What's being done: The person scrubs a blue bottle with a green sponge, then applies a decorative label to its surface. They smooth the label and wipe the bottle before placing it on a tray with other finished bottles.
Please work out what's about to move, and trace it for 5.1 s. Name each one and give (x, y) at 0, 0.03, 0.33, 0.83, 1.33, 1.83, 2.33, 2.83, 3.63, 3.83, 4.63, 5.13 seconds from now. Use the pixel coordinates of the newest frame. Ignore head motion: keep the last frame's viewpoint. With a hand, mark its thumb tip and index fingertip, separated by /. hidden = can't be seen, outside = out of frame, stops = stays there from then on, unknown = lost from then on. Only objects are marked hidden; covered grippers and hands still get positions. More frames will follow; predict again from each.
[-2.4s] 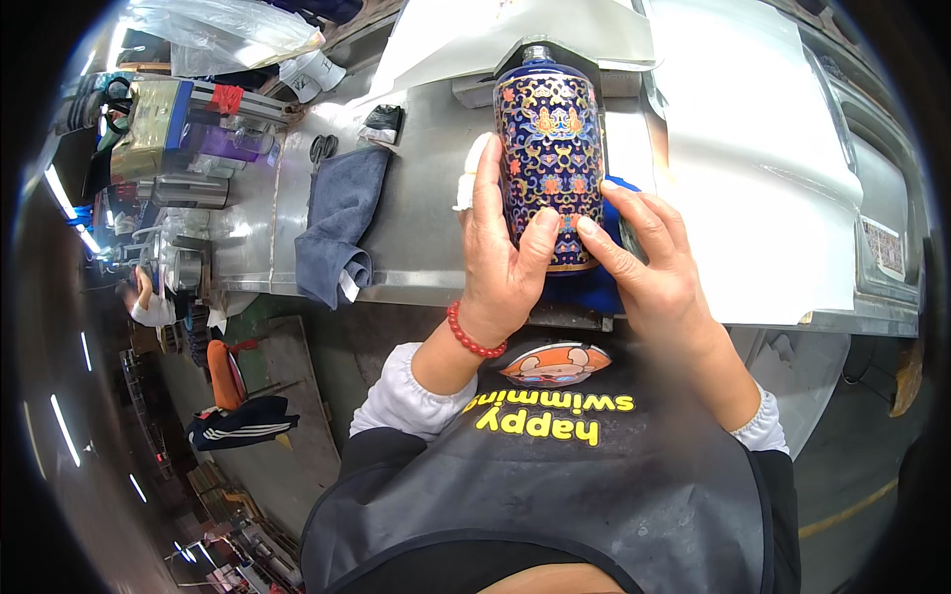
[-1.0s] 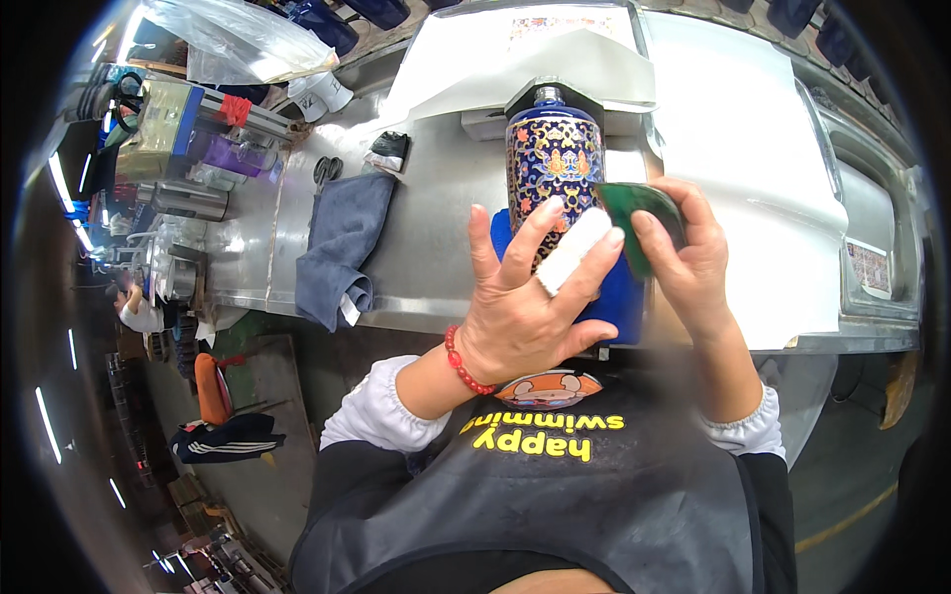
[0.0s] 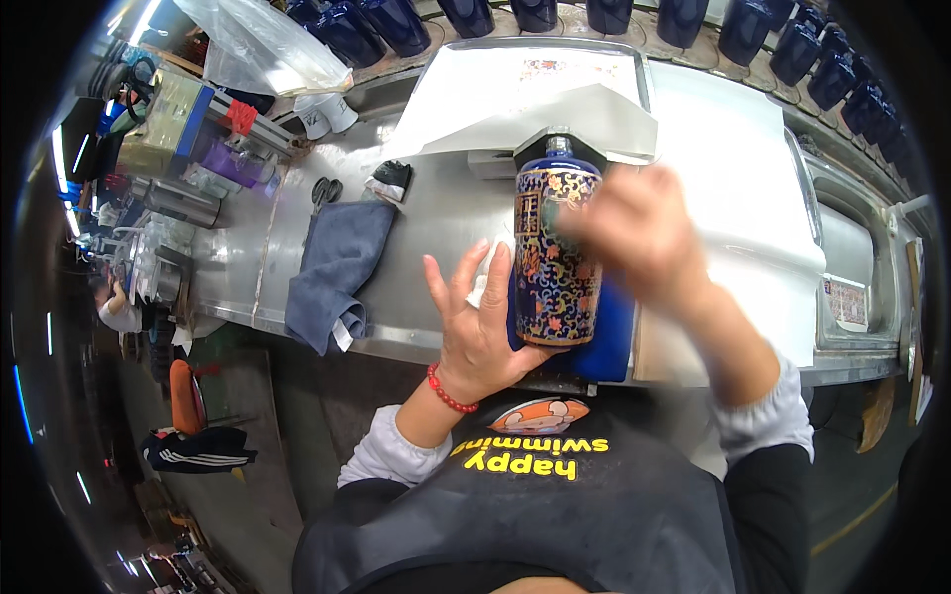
green half-round scraper: (556, 218) (543, 275) (573, 203) (576, 102) (633, 164) (618, 164) (628, 157) (544, 346) (590, 353) (609, 342) (638, 328) (625, 327)
left hand: (570, 344)/(503, 248) (570, 343)/(506, 247) (565, 345)/(513, 247) (572, 343)/(526, 251) (560, 278)/(563, 193) (540, 242)/(540, 167) (522, 275)/(507, 179) (563, 335)/(502, 239) (565, 346)/(511, 236) (561, 348)/(513, 237) (542, 332)/(577, 323) (559, 347)/(543, 254)
right hand: (581, 247)/(571, 230) (577, 285)/(568, 271) (600, 192)/(594, 176) (566, 126)/(564, 108) (623, 151)/(619, 141) (610, 155)/(607, 145) (612, 156)/(605, 136) (577, 317)/(548, 307) (616, 366)/(598, 356) (619, 366)/(608, 350) (641, 317)/(638, 297) (619, 320)/(624, 298)

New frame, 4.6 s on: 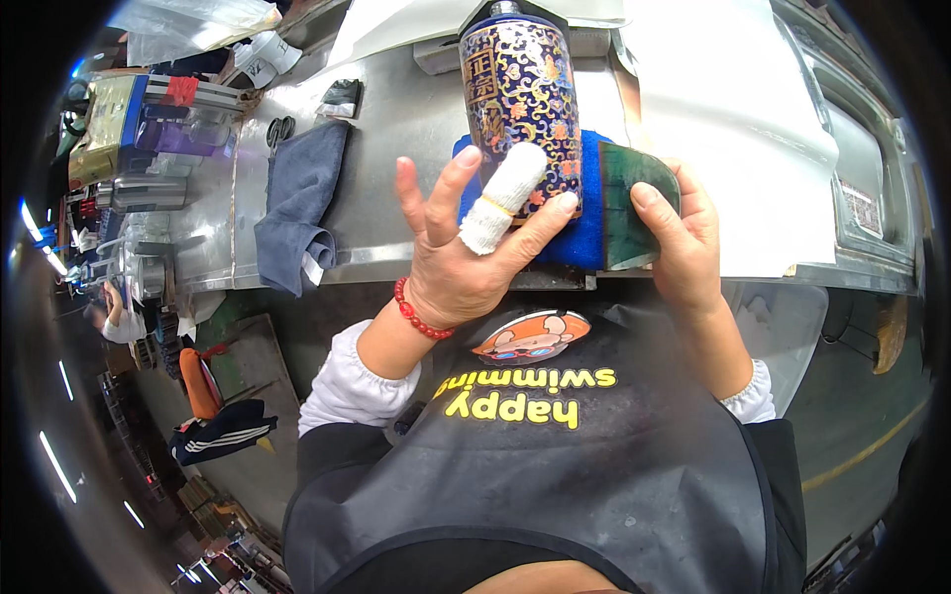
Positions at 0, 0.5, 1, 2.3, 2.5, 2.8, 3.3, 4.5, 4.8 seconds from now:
green half-round scraper: (636, 205) (619, 201) (602, 202) (597, 224) (568, 269) (584, 224) (610, 228) (606, 203) (585, 203)
left hand: (521, 221)/(561, 204) (543, 235)/(503, 122) (520, 215)/(473, 116) (528, 214)/(481, 114) (507, 222)/(472, 129) (510, 214)/(478, 134) (545, 210)/(477, 127) (558, 220)/(473, 139) (546, 220)/(475, 137)
right hand: (637, 191)/(631, 169) (610, 192)/(612, 167) (593, 190)/(608, 164) (605, 249)/(582, 221) (597, 258)/(566, 238) (603, 246)/(571, 223) (615, 237)/(591, 210) (602, 189)/(607, 167) (583, 187)/(579, 140)

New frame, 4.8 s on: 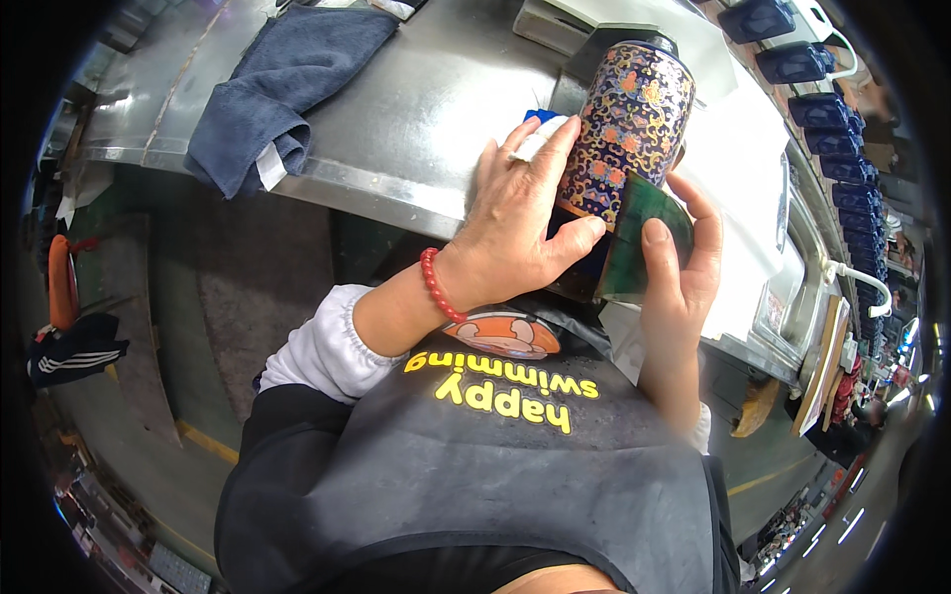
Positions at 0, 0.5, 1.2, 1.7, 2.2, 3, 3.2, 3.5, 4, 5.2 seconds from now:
green half-round scraper: (643, 235) (622, 213) (681, 230) (616, 276) (622, 274) (623, 228) (645, 192) (642, 69) (608, 255) (637, 227)
left hand: (593, 229)/(571, 122) (575, 223)/(568, 126) (555, 230)/(594, 215) (579, 226)/(603, 138) (584, 233)/(566, 125) (580, 231)/(562, 123) (575, 237)/(576, 150) (576, 239)/(590, 148) (581, 232)/(565, 125) (565, 255)/(607, 258)
right hand: (653, 223)/(663, 184) (632, 198)/(635, 155) (672, 225)/(694, 208) (624, 284)/(633, 266) (623, 280)/(642, 261) (627, 261)/(642, 246) (644, 182)/(654, 163) (654, 95)/(664, 67) (621, 269)/(627, 253) (637, 219)/(639, 205)

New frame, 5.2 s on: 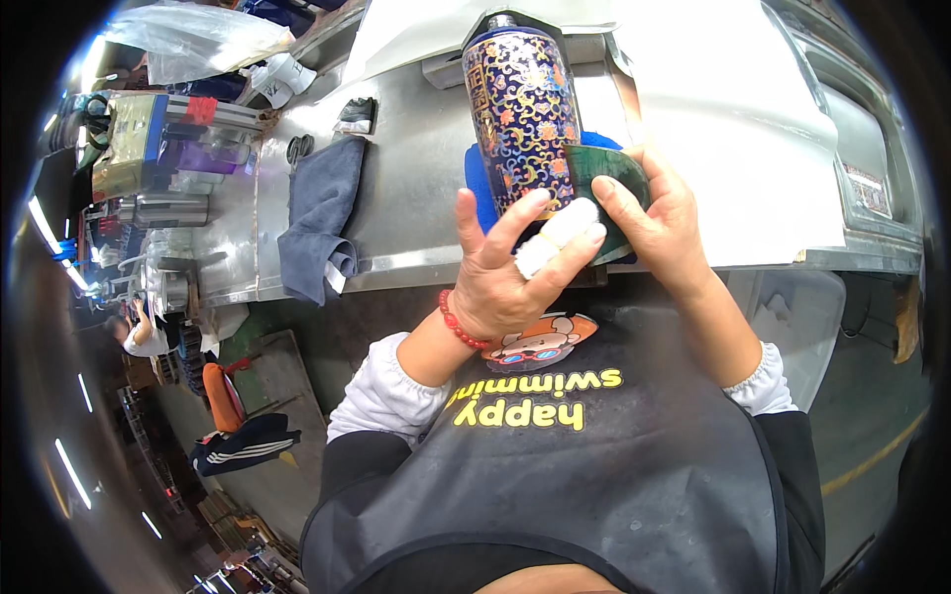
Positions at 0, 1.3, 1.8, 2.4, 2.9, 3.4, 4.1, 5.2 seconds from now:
green half-round scraper: (606, 193) (524, 33) (544, 180) outside (543, 25) hidden hidden hidden
left hand: (558, 253)/(587, 239) (561, 229)/(476, 136) (559, 223)/(477, 139) (564, 230)/(484, 142) (569, 229)/(482, 132) (523, 168)/(474, 72) (535, 130)/(491, 51) (545, 109)/(503, 40)
right hand: (595, 187)/(600, 170) (533, 57)/(524, 37) (536, 152)/(524, 139) (514, 22)/(512, 13) (523, 16)/(533, 6) (607, 70)/(532, 33) (600, 81)/(526, 46) (605, 78)/(539, 27)

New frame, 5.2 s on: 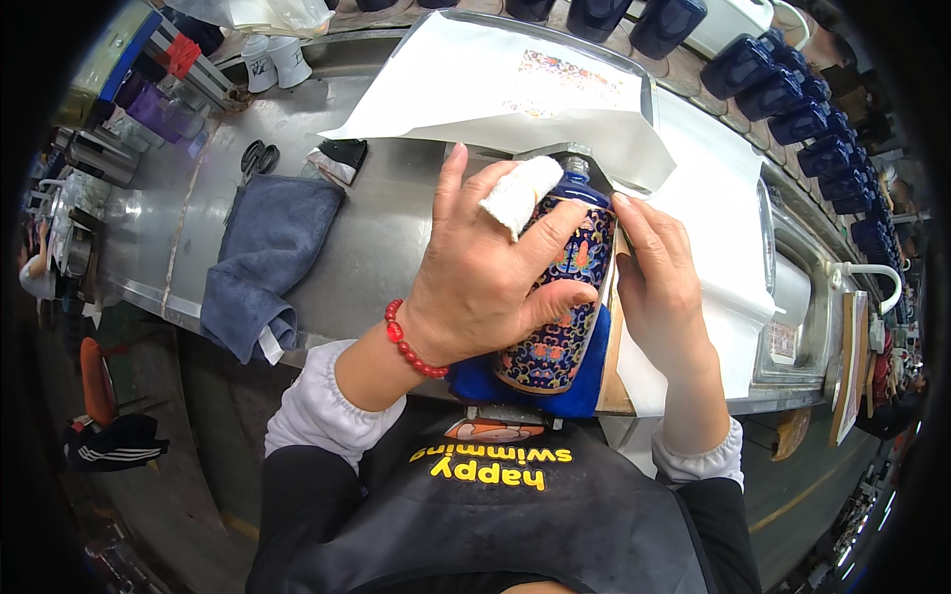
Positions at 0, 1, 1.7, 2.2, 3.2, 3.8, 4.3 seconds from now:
left hand: (595, 302)/(583, 201) (592, 304)/(570, 202) (587, 299)/(565, 202) (589, 331)/(561, 199) (614, 362)/(583, 201) (587, 329)/(561, 182) (579, 334)/(553, 204)
right hand: (633, 260)/(617, 199) (620, 268)/(594, 212) (621, 266)/(596, 210) (621, 269)/(594, 211) (620, 276)/(599, 206) (617, 274)/(599, 207) (617, 283)/(589, 217)

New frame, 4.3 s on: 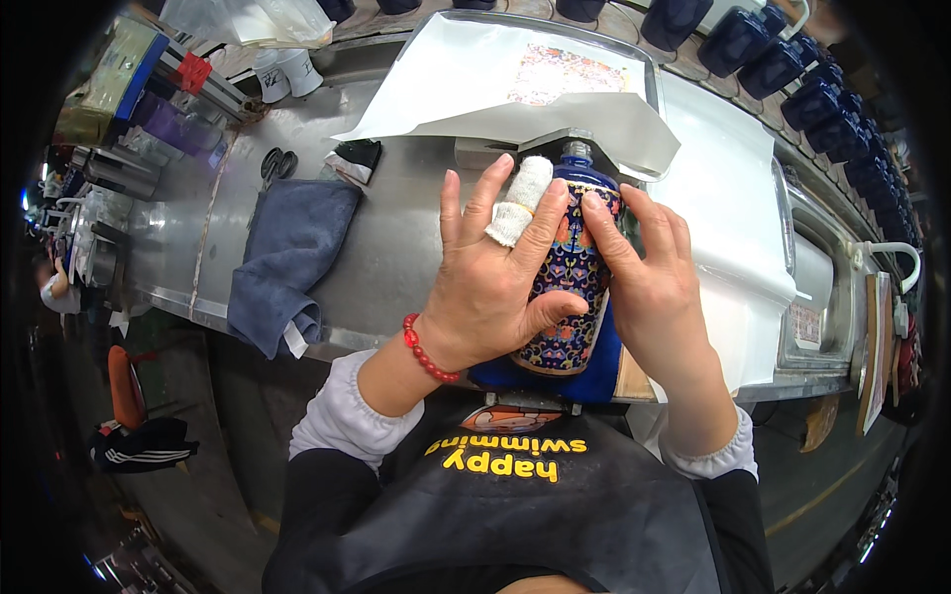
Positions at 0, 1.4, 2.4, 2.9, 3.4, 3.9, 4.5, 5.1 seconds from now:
green half-round scraper: (630, 226) (605, 141) (652, 147) (657, 190) (615, 139) (647, 127) (679, 168) (669, 165)
left hand: (587, 312)/(555, 188) (558, 216)/(553, 177) (558, 203)/(578, 170) (558, 197)/(565, 162) (547, 203)/(551, 165) (544, 208)/(562, 180) (579, 207)/(597, 178) (565, 201)/(584, 176)
right hand: (626, 264)/(591, 198) (612, 153)/(575, 136) (644, 157)/(615, 123) (654, 193)/(649, 159) (607, 156)/(574, 124) (631, 134)/(609, 99) (671, 163)/(657, 130) (659, 170)/(645, 142)

